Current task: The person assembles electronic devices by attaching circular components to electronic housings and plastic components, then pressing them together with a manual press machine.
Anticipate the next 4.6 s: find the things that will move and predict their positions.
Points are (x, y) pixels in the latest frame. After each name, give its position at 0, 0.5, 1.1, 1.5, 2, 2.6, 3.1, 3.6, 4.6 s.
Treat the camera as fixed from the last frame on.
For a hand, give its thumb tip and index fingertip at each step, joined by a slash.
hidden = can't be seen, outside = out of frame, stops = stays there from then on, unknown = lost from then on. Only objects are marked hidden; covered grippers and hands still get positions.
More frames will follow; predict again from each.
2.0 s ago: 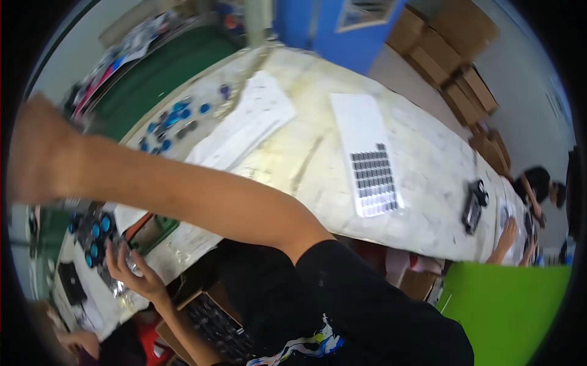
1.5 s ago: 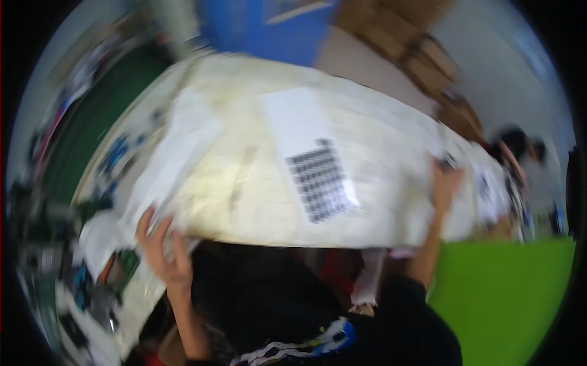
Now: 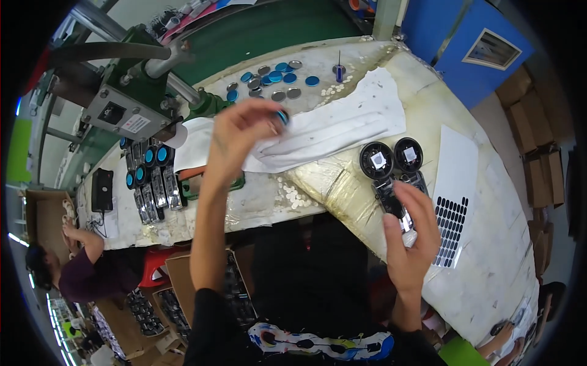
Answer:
blue and silver metal disc: (281, 118) (356, 216) (395, 203) (370, 212) (389, 204) (389, 209) (347, 219) outside hidden
blue and silver metal disc: (281, 118) (349, 216) (326, 208) (330, 216) (327, 214) (320, 216) (266, 217) (275, 195) (277, 197)
blue and silver metal disc: (281, 118) (342, 216) (316, 211) (316, 215) (315, 212) (309, 213) (252, 218) (258, 196) (256, 203)
left hand: (268, 128)/(276, 114) (345, 214)/(353, 190) (302, 193)/(341, 177) (287, 188)/(338, 175) (290, 188)/(337, 177) (309, 219)/(330, 185) (264, 222)/(268, 195) (270, 193)/(276, 177) (270, 193)/(275, 172)
right hand: (383, 218)/(397, 187) (356, 234)/(357, 199) (387, 220)/(397, 189) (369, 226)/(387, 178) (386, 219)/(416, 169) (383, 222)/(409, 177) (347, 234)/(351, 202) outside (261, 24)/(247, 7)

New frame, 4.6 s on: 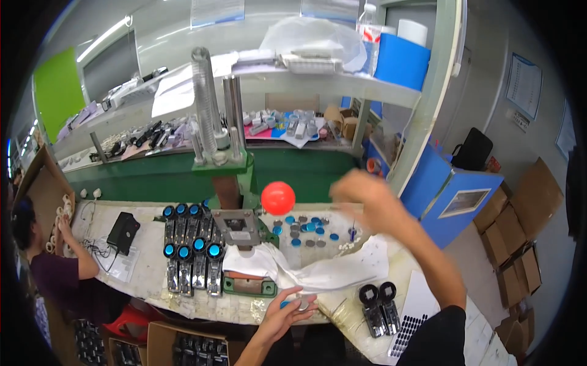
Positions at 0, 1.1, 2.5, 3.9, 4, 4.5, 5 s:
black round-headed device housing: (390, 307) (390, 307) (388, 300) (388, 288) stops
blue and silver metal disc: (302, 305) (401, 285) (388, 285) stops
blue and silver metal disc: (285, 305) (345, 334) (337, 321) (372, 292) stops
left hand: (299, 301)/(303, 288) (360, 330)/(368, 320) (340, 304)/(352, 298) (362, 332)/(370, 319) (362, 332)/(370, 319) (362, 333)/(370, 320) (333, 284)/(345, 271)
right hand: (343, 208)/(340, 194) (402, 293)/(406, 279) (389, 307)/(388, 289) (374, 301)/(376, 292) (374, 302)/(375, 293) (375, 307)/(375, 297) (381, 304)/(377, 291)

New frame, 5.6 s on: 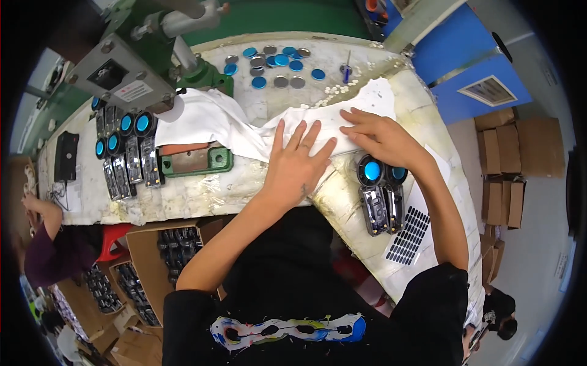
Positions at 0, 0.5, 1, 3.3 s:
black round-headed device housing: (372, 194) (372, 194) (366, 193) (180, 147)
black round-headed device housing: (395, 195) (395, 195) (388, 196) (353, 218)
blue and silver metal disc: (398, 171) (398, 172) (397, 172) (367, 186)
blue and silver metal disc: (371, 170) (371, 170) (370, 164) (171, 113)
left hand: (322, 161)/(332, 139) (296, 197)/(294, 192) (362, 233)/(346, 195) (196, 166)/(198, 147)
right hand: (353, 136)/(342, 127) (375, 134)/(374, 120) (377, 208)/(392, 191) unknown

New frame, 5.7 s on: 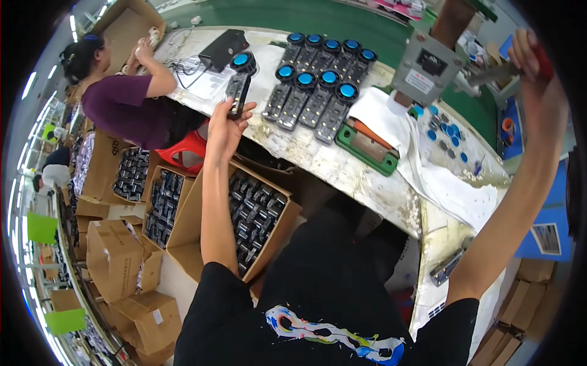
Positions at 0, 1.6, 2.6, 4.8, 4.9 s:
black round-headed device housing: (238, 84) hidden hidden (280, 48) (280, 48)
black round-headed device housing: (449, 264) (459, 256) (384, 133) (259, 90) (266, 87)
blue and silver metal disc: hidden (475, 249) (397, 112) (265, 72) (268, 68)
blue and silver metal disc: (241, 59) hidden hidden (282, 35) (282, 35)
left hand: (231, 98)/(242, 99) (432, 279)/(448, 238) (382, 155)/(368, 120) (261, 98)/(245, 87) (267, 96)/(255, 86)

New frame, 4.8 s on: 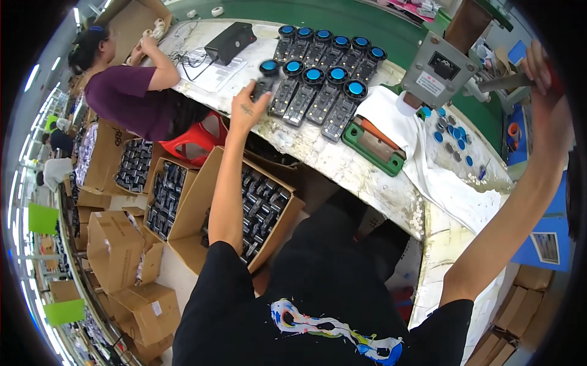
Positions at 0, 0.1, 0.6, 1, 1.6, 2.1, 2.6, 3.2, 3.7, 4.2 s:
black round-headed device housing: hidden hidden hidden hidden hidden outside (434, 364) (471, 302) (459, 257) (439, 207)
black device housing with blue disc: hidden hidden hidden outside outside outside outside (472, 310) (474, 282) (481, 287)
black round-headed device housing: hidden hidden hidden hidden hidden outside outside (470, 322) (476, 296) (479, 300)
left hand: (265, 91)/(248, 80) (271, 89)/(259, 79) (340, 136)/(331, 86) (442, 224)/(467, 207) (416, 239)/(446, 220) (403, 263)/(400, 262) (416, 311)/(418, 311) (454, 312)/(471, 295) (446, 273)/(457, 245) (430, 228)/(434, 196)

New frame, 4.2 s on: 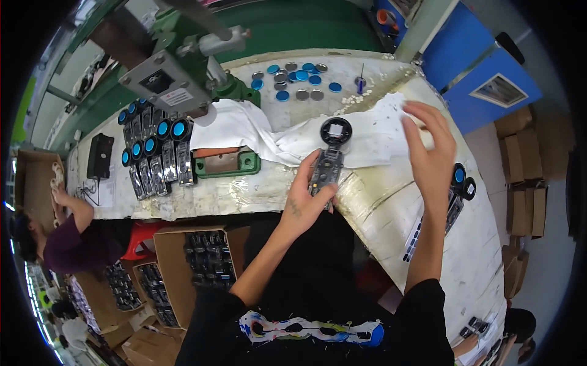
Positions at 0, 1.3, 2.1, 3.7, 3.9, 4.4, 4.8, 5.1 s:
black round-headed device housing: (329, 160) (342, 162) (337, 156) (221, 143) (220, 139) (146, 170) (119, 140) (130, 128)
blue and silver metal disc: (336, 87) (346, 133) (344, 129) (219, 114) (220, 113) (139, 148) (116, 127) (132, 114)
press lever with red ball knob: (188, 7) hidden hidden hidden hidden outside outside outside
left hand: (334, 188)/(320, 152) (349, 189)/(331, 155) (345, 179)/(331, 149) (235, 151)/(229, 133) (232, 152)/(222, 132) (161, 183)/(148, 171) (128, 140)/(119, 142) (127, 135)/(124, 131)
right hand: (403, 122)/(402, 111) (357, 143)/(354, 135) (364, 161)/(350, 130) (107, 82)/(178, 113) (106, 88)/(168, 113) unknown

